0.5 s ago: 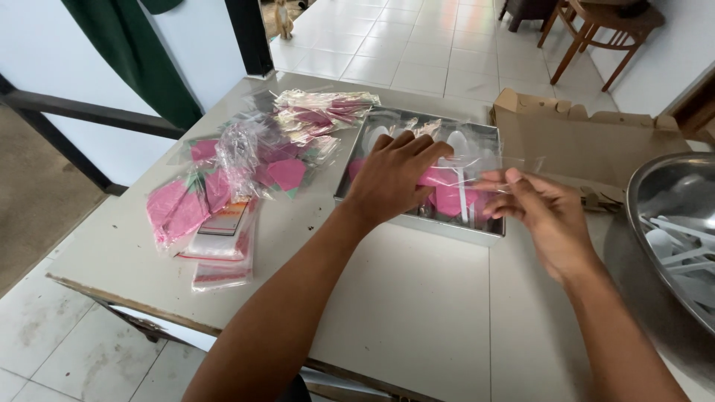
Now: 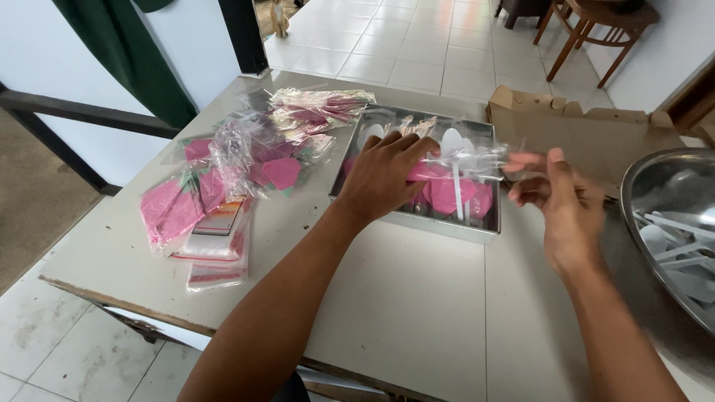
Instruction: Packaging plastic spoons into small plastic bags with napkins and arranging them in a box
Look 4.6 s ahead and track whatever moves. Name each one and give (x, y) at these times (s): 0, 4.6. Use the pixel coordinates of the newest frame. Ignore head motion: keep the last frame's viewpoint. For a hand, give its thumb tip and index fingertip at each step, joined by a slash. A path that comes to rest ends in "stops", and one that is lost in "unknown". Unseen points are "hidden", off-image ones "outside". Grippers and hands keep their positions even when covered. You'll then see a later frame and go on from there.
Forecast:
right hand: (552, 152)/(514, 159) (560, 181)/(546, 172)

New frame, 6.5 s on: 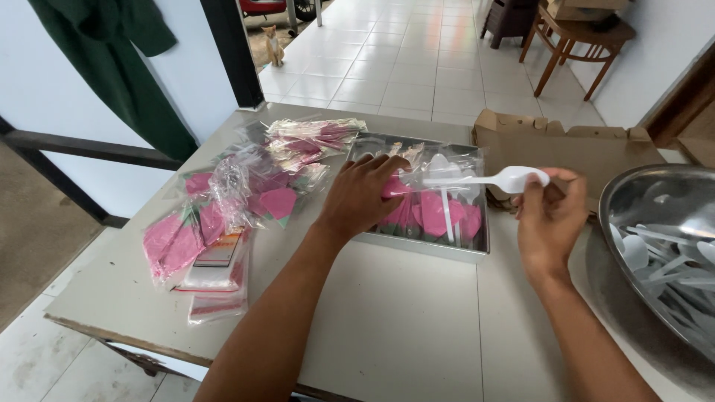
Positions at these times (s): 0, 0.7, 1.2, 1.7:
clear plastic bag with pink napkin: (413, 182) (423, 187) (428, 188) (433, 193)
white plastic spoon: (494, 180) (454, 190) (435, 188) (442, 196)
left hand: (401, 196)/(406, 169) (407, 202)/(418, 173) (410, 201)/(421, 175) (420, 210)/(430, 179)
right hand: (534, 176)/(543, 178) (500, 188)/(498, 180) (487, 191)/(486, 173) (480, 200)/(487, 183)

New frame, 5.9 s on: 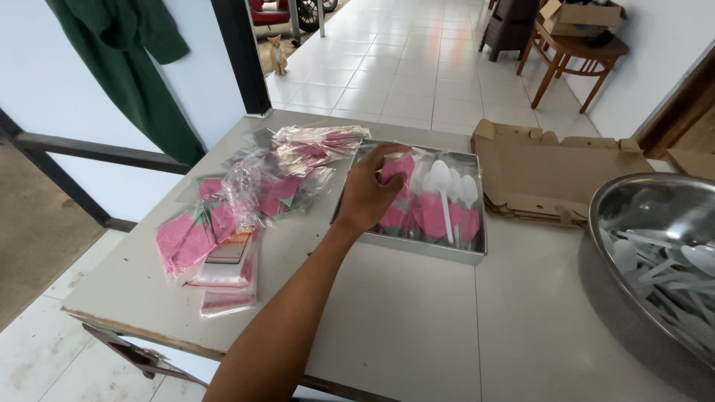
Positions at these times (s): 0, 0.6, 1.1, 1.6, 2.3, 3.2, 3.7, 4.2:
clear plastic bag with pink napkin: (399, 172) (398, 182) (400, 197) (399, 199) (402, 221) (400, 236) (398, 240) (396, 245)
white plastic spoon: hidden hidden (621, 215) (469, 196) (492, 204) (503, 191) (513, 192) (540, 180)
left hand: (398, 179)/(410, 149) (400, 197)/(413, 143) (405, 176)/(421, 156) (411, 177)/(423, 150) (418, 197)/(411, 151) (426, 198)/(415, 203) (427, 201)/(419, 204) (431, 209)/(422, 208)

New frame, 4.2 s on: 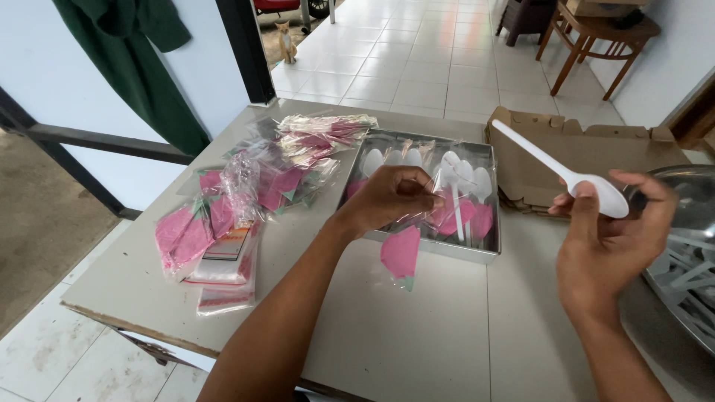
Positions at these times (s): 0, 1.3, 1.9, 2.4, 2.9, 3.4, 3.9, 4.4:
clear plastic bag with pink napkin: (402, 242) (402, 253) (404, 249) (403, 248) (406, 245) (424, 262) (457, 240) (400, 188)
white plastic spoon: (564, 173) (479, 212) (448, 219) (444, 218) (430, 228) (439, 249) (474, 221) (409, 176)
left hand: (440, 204)/(430, 203) (451, 228)/(453, 227) (448, 222)/(456, 214) (446, 221)/(454, 212) (442, 216)/(452, 207) (455, 220)/(465, 206) (450, 232)/(467, 213) (398, 181)/(385, 150)
right hand: (588, 180)/(613, 182) (521, 203)/(532, 179) (510, 204)/(496, 175) (513, 204)/(499, 180) (499, 212)/(484, 189) (477, 228)/(477, 203) (522, 201)/(558, 166) (519, 204)/(531, 172)

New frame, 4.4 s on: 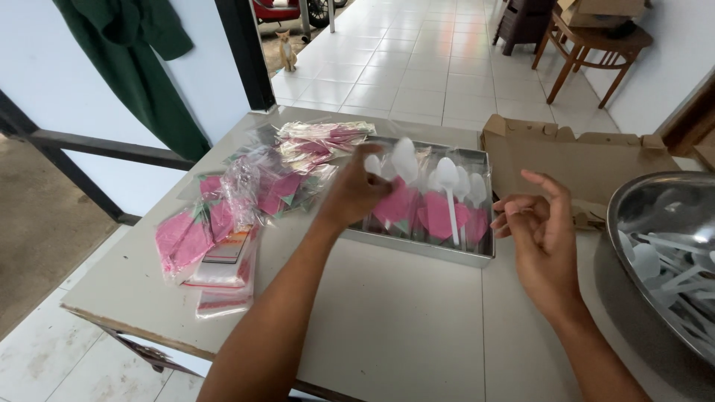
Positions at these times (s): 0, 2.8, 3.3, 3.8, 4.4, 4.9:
clear plastic bag with pink napkin: (397, 192) (416, 204) (416, 204) (416, 204) hidden hidden
white plastic spoon: (406, 181) (420, 190) (420, 190) (420, 190) hidden hidden
clear plastic bag with pink napkin: hidden hidden (371, 157) (368, 161) (422, 166) (455, 189)
white plastic spoon: hidden hidden hidden (581, 227) (467, 196) (520, 210)
left hand: (395, 186)/(383, 156) (403, 174)/(419, 155) (401, 173)/(423, 153) (399, 182)/(429, 151) (428, 192)/(444, 198) (462, 203)/(463, 169)

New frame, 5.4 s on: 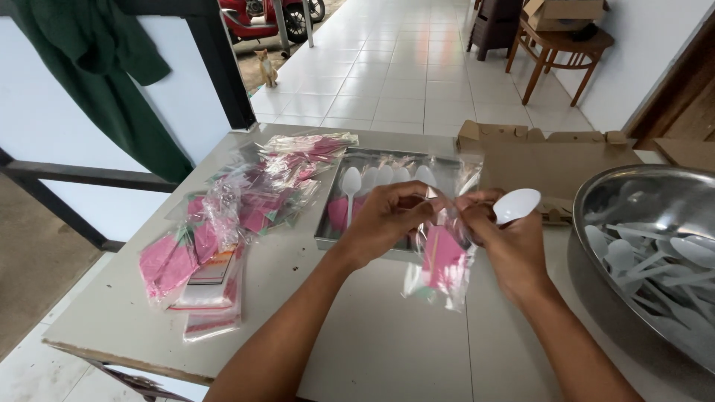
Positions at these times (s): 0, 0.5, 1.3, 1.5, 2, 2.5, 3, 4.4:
clear plastic bag with pink napkin: (444, 248) (429, 246) (434, 256) (429, 259) (392, 247) (393, 259) (388, 266) (392, 269)
white plastic spoon: (508, 211) (495, 219) (531, 214) (514, 212) (502, 212) (503, 212) (530, 192) (421, 230)
left hand: (434, 206)/(444, 202) (427, 206)/(430, 205) (434, 210)/(443, 213) (428, 217)/(439, 189) (432, 204)/(436, 173) (436, 222)/(447, 220) (439, 242)/(433, 237) (445, 240)/(440, 232)
right hand: (465, 207)/(466, 200) (474, 194)/(488, 176) (541, 185)/(534, 185) (517, 196)/(509, 183) (500, 202)/(498, 176) (530, 185)/(534, 185) (566, 178)/(576, 176) (464, 211)/(453, 193)

